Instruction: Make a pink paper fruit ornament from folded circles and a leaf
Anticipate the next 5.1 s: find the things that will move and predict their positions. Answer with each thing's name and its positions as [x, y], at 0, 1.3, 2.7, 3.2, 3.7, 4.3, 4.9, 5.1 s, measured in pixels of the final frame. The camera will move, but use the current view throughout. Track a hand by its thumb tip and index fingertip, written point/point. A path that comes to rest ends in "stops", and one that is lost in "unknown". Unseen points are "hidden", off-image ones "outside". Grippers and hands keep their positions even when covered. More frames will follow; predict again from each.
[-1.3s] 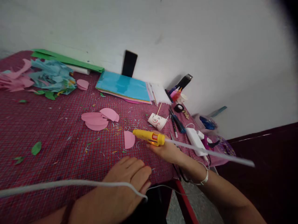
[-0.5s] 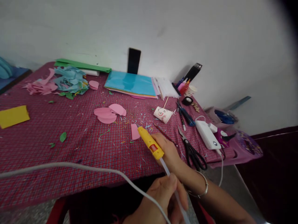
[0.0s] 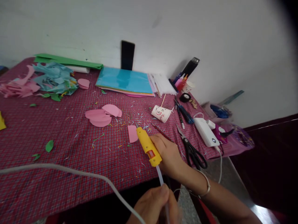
yellow hot glue gun: [149, 147] [148, 144] [145, 145] [151, 141] [148, 129] [151, 131] stops
left hand: [167, 181]/[167, 223] [160, 166]/[171, 191] [158, 156]/[172, 181] [186, 208]/[182, 210] [142, 159]/[140, 146] [142, 160]/[140, 147] [138, 161]/[139, 148] [138, 161]/[140, 148]
right hand: [149, 148]/[147, 141] [149, 146]/[144, 138] [147, 147]/[140, 139] [148, 148]/[147, 144] [145, 136]/[144, 133] [148, 139]/[146, 136] [146, 137]/[145, 137] [148, 138]/[147, 140]

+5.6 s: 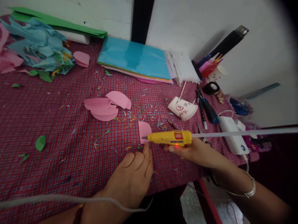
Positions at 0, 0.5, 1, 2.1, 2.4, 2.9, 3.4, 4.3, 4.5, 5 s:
yellow hot glue gun: [170, 138] [171, 156] [169, 149] [167, 133] [166, 136] [168, 138] [169, 135] [173, 137] [175, 138] [177, 147]
right hand: [168, 148]/[165, 144] [171, 158]/[169, 157] [167, 154]/[167, 152] [162, 140]/[166, 139] [161, 142]/[164, 140] [163, 144]/[166, 142] [163, 141]/[167, 139] [168, 142]/[171, 141] [169, 144]/[173, 142] [172, 152]/[175, 152]

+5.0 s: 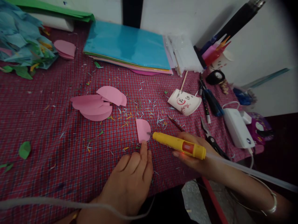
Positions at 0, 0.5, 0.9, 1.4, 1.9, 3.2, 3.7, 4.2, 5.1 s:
yellow hot glue gun: [179, 145] [179, 150] [176, 151] [175, 153] [181, 148] [183, 148] [178, 135] [172, 137] [173, 134]
right hand: [173, 151]/[176, 150] [173, 156]/[178, 156] [170, 157]/[173, 155] [169, 160]/[172, 157] [172, 154]/[176, 153] [175, 154]/[178, 152] [171, 141]/[175, 140] [166, 144]/[169, 142] [167, 141]/[169, 139]

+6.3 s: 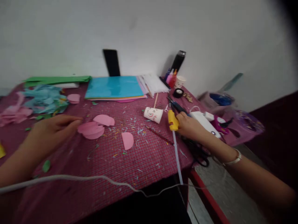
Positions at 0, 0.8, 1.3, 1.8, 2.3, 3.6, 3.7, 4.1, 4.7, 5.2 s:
pink paper circle: [92, 129] [93, 128] [123, 138] [121, 149] [113, 147] [109, 147] [109, 150] [118, 136] [84, 133] [80, 144]
left hand: [79, 124]/[83, 123] [101, 115]/[100, 119] [112, 139]/[117, 142] [113, 144]/[110, 140] [106, 144]/[110, 144] [108, 143]/[111, 145] [110, 145]/[111, 149] [103, 146]/[99, 123] [81, 134]/[81, 117] [74, 138]/[78, 134]
right hand: [177, 125]/[178, 121] [178, 128]/[177, 125] [150, 136]/[147, 139] [128, 143]/[139, 146] [119, 148]/[124, 145] [117, 154]/[116, 144] [118, 146]/[119, 146] [119, 135]/[125, 139] [115, 123]/[118, 127] [109, 120]/[111, 120]

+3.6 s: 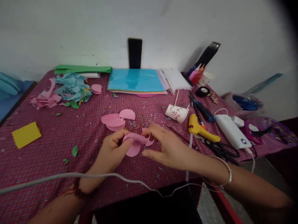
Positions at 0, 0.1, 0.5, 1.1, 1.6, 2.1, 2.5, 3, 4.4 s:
pink paper circle: [134, 143] [134, 146] [142, 132] [110, 126] [102, 136] [97, 135] stops
pink paper circle: [127, 114] [127, 114] [127, 114] [127, 114] [124, 113] [127, 124] [127, 128] [126, 129] [135, 134]
left hand: [132, 139]/[135, 141] [135, 141]/[134, 145] [131, 143]/[127, 117] [107, 127]/[107, 109] [98, 129]/[100, 125] [121, 134]/[125, 129] [123, 134]/[124, 137] [122, 132]/[124, 133] [134, 146]/[134, 138]
right hand: [143, 152]/[142, 141] [142, 143]/[144, 143] [142, 131]/[148, 136] [139, 119]/[142, 123] [128, 114]/[131, 114] [135, 128]/[137, 134] [134, 131]/[137, 134] [132, 141]/[136, 140] [142, 133]/[135, 138]

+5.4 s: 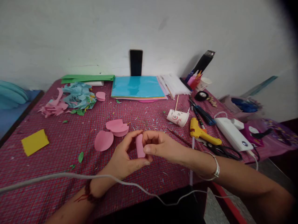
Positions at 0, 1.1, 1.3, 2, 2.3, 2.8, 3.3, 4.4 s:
pink paper circle: [140, 146] [131, 153] [133, 148] [135, 146] [136, 147] [140, 149] [136, 123] hidden
pink paper circle: [114, 124] [114, 124] [114, 124] [114, 124] [114, 124] [114, 124] [114, 124] [133, 130]
left hand: [149, 160]/[143, 133] [119, 147]/[147, 139] [137, 146]/[146, 137] [142, 142]/[145, 152] [143, 143]/[145, 155] [148, 157]/[146, 164] [101, 124]/[102, 128] [122, 138]/[126, 140]
right hand: [143, 152]/[144, 149] [142, 144]/[149, 145] [147, 143]/[149, 147] [142, 153]/[145, 148] [141, 154]/[143, 147] [143, 142]/[150, 145] [135, 117]/[134, 114] [136, 125]/[142, 129]

